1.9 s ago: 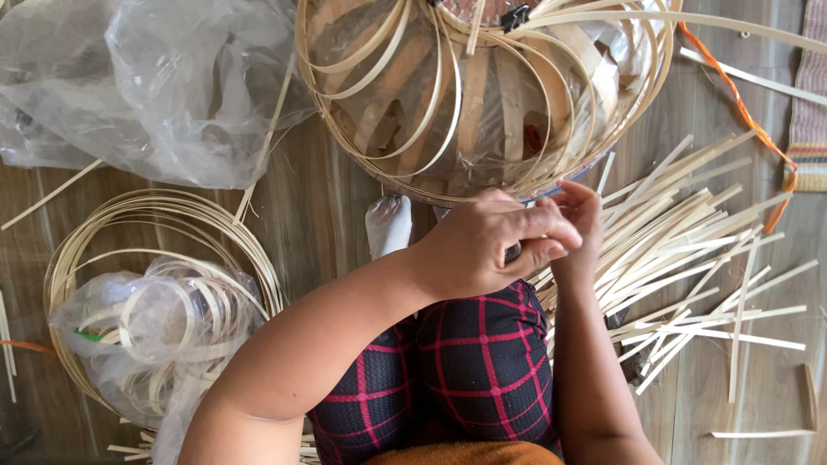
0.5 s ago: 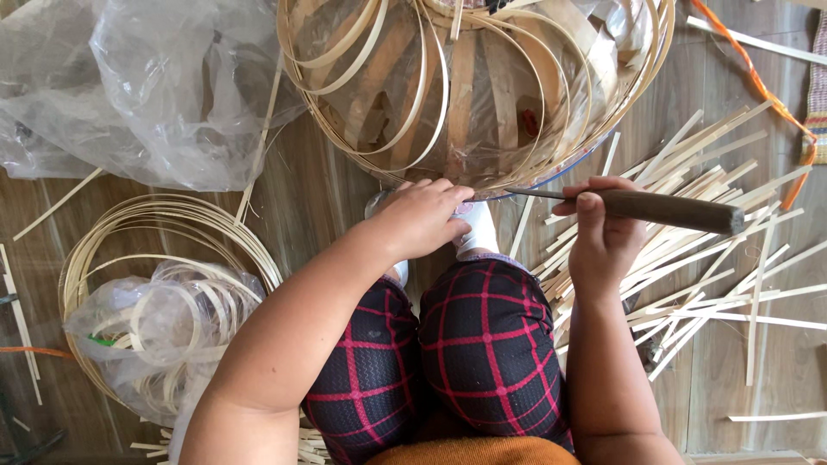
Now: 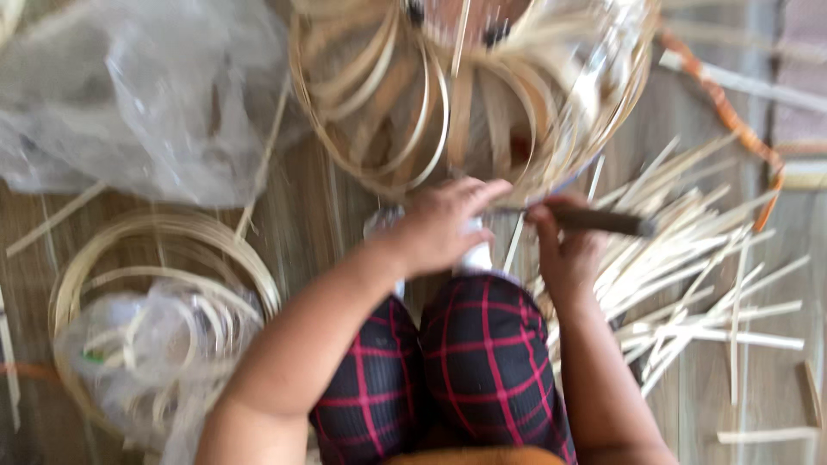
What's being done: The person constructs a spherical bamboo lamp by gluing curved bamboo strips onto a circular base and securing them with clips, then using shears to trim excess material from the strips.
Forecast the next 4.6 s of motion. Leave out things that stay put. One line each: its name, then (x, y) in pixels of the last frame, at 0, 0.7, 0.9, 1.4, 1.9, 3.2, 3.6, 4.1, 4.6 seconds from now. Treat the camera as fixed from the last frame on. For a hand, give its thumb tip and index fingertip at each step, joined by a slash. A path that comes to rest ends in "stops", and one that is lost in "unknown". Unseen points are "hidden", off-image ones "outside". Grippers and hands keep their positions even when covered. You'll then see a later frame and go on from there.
wooden-handled knife: (575, 218) (527, 281) (521, 281) (520, 281) (546, 246) (558, 246) (550, 244) (535, 245) (547, 230)
long thin bamboo strip: (656, 48) (656, 48) (656, 48) (609, 79) (571, 116) hidden hidden hidden hidden
long thin bamboo strip: hidden outside outside outside outside outside outside (712, 50) (721, 54)
left hand: (497, 238)/(511, 181) (569, 289)/(587, 278) (562, 295)/(582, 286) (559, 293)/(579, 284) (574, 248)/(593, 240) (585, 288)/(619, 276) (567, 289)/(611, 274) (581, 253)/(600, 244) (580, 222)/(594, 211)
right hand: (537, 214)/(545, 205) (640, 134)/(687, 86) (651, 123)/(691, 88) (651, 153)/(657, 161) (557, 198)/(559, 192) (628, 140)/(648, 133) (729, 26)/(744, 15) (591, 158)/(590, 153) (593, 157)/(596, 153)

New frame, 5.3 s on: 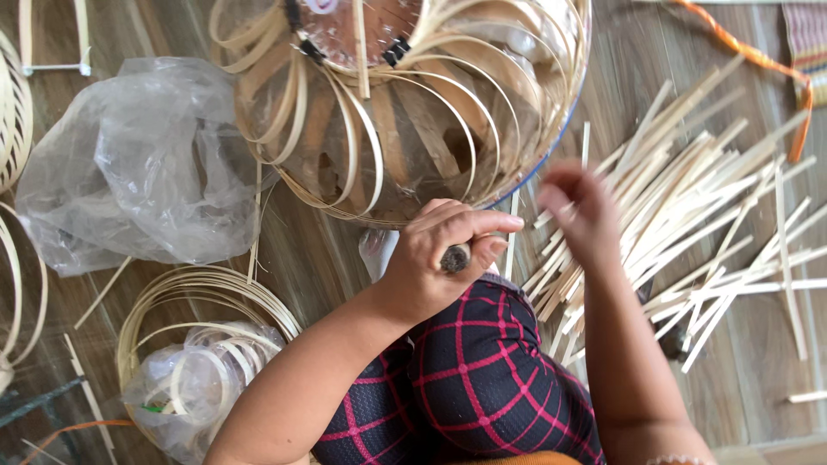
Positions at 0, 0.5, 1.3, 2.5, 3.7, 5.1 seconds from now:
round bamboo lamp frame on mold: (403, 71) (403, 71) (399, 75) (369, 90) (378, 82) (378, 82)
wooden-handled knife: (454, 258) (608, 185) (530, 258) stops
black binder clip: (395, 52) (395, 52) (395, 52) (395, 52) (324, 118) (329, 121)
left hand: (508, 244)/(515, 222) (458, 221)/(441, 162) (438, 238)/(428, 170) (428, 215)/(400, 153) (439, 198)/(400, 144) (433, 198)/(397, 148)
right hand: (536, 189)/(543, 173) (605, 187)/(606, 169) (600, 115)/(568, 118) (414, 124)/(410, 112) (323, 116)/(324, 96) (336, 121)/(337, 100)

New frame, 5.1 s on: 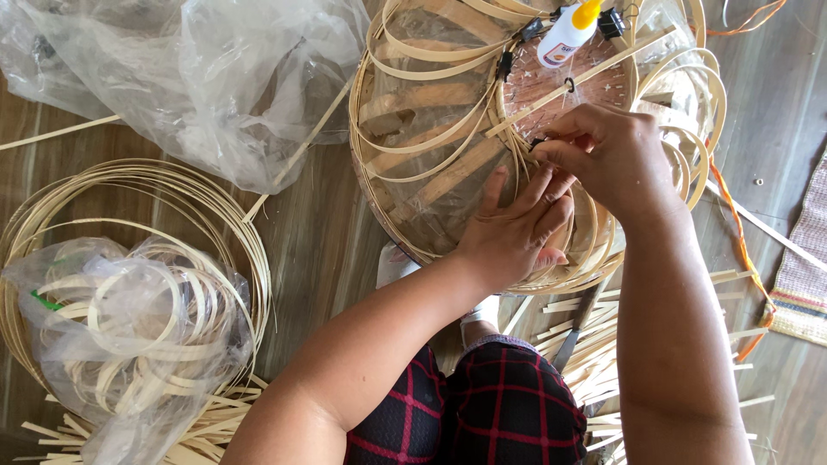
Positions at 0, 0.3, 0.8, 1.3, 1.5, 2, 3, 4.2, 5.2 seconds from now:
white glue bottle with yellow cap: (569, 32) (569, 32) (569, 32) (569, 32) (569, 32) (569, 32) (569, 32) (576, 28) (619, 161)
black binder clip: (539, 145) (544, 151) (544, 151) (544, 151) (544, 151) (554, 137) (537, 145) (556, 141) (556, 141)
left hand: (559, 256)/(563, 199) (563, 259)/(566, 197) (562, 254)/(570, 190) (568, 257)/(575, 193) (566, 260)/(572, 193) (565, 260)/(573, 191) (563, 257)/(570, 189) (564, 261)/(578, 195) (549, 366)/(571, 314)
right hand: (544, 149)/(555, 132) (566, 148)/(582, 110) (667, 256)/(670, 248) (634, 265)/(640, 255) (608, 207)/(621, 191) (559, 138)/(566, 126) (539, 147)/(550, 128) (550, 61)/(596, 34) (591, 162)/(628, 146)

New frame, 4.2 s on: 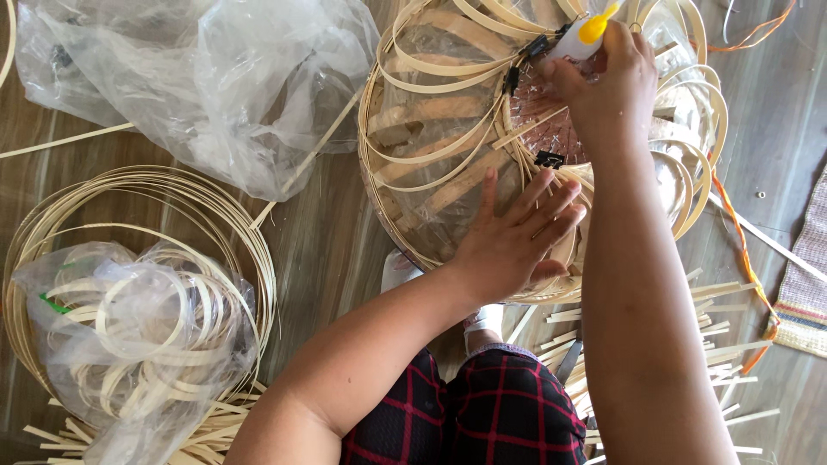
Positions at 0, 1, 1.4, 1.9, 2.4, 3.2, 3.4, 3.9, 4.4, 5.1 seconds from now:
white glue bottle with yellow cap: (578, 41) (606, 172) (593, 158) (581, 152) (659, 176) (663, 198) (680, 202) (650, 104) (576, 73) (586, 176)
left hand: (562, 271)/(577, 206) (546, 377)/(569, 324) (544, 377)/(572, 324) (544, 374)/(571, 323) (544, 371)/(567, 319) (543, 371)/(561, 320) (539, 361)/(558, 308) (511, 285)/(531, 220) (503, 281)/(528, 214) (526, 237)/(538, 200)
right hand: (551, 73)/(597, 48) (591, 175)/(628, 160) (577, 161)/(618, 149) (568, 161)/(607, 147) (652, 183)/(680, 174) (648, 200)/(673, 196) (675, 199)/(694, 193) (605, 118)/(653, 79) (552, 94)/(594, 56) (553, 185)/(582, 143)

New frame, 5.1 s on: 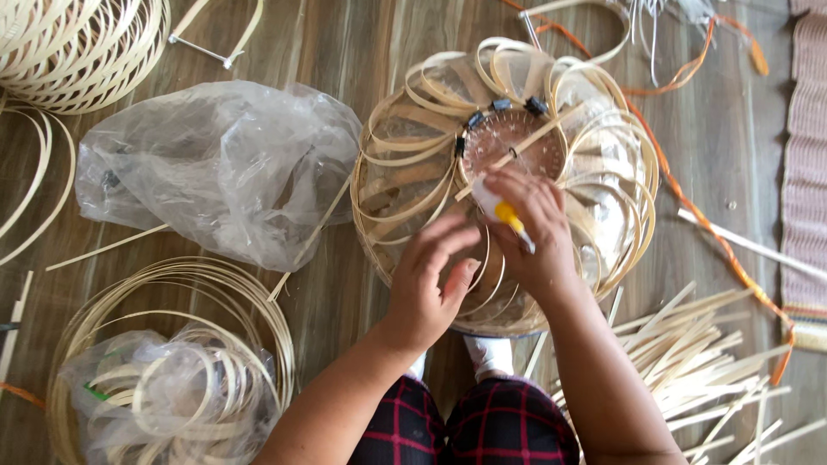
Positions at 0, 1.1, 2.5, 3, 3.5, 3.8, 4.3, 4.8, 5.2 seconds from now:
white glue bottle with yellow cap: (498, 207) (481, 341) (437, 310) (425, 304) (434, 295) (445, 292) (454, 289) (451, 316) (449, 329)
large black shears: hidden hidden hidden hidden hidden hidden outside (572, 366) (541, 354)
left hand: (475, 265)/(474, 233) (548, 328)/(549, 332) (497, 297)/(501, 296) (465, 285)/(472, 289) (469, 279)/(477, 283) (475, 275)/(483, 279) (473, 272)/(485, 274) (483, 300)/(494, 307) (496, 321)/(503, 328)
right hand: (487, 220)/(493, 184) (663, 368)/(651, 361) (638, 430)/(644, 423) (596, 413)/(622, 408) (595, 391)/(609, 379) (616, 407)/(630, 393) outside/(702, 461) (553, 424)/(588, 373) (525, 411)/(560, 351)

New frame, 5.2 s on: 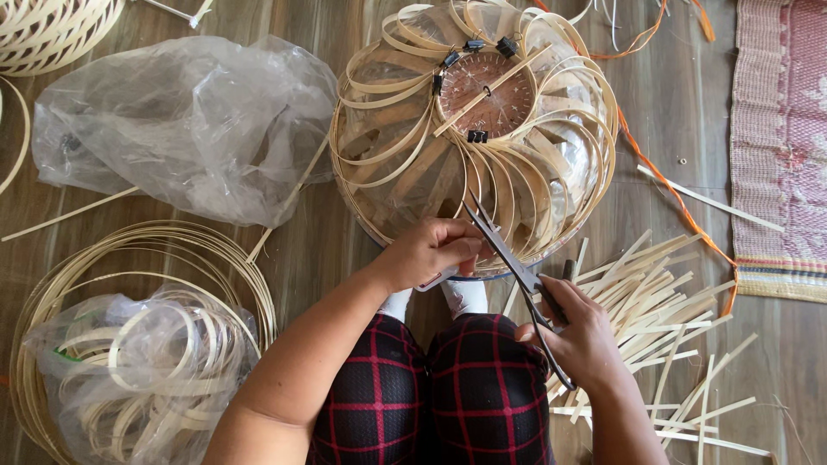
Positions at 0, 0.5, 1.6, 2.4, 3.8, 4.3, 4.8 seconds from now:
white glue bottle with yellow cap: (437, 275) (441, 280) (450, 85) (471, 79) stops
left hand: (479, 247)/(487, 256) (487, 253)/(495, 263) (454, 49)/(457, 38) (450, 197)/(437, 155) (406, 172)/(388, 128) (404, 179)/(388, 146) (394, 178)/(380, 146)
right hand: (510, 330)/(542, 280) (516, 333)/(528, 297) (619, 358)/(610, 363) (590, 261)/(583, 259) (617, 318)/(623, 320) (619, 313)/(623, 313) (637, 320)/(638, 320)

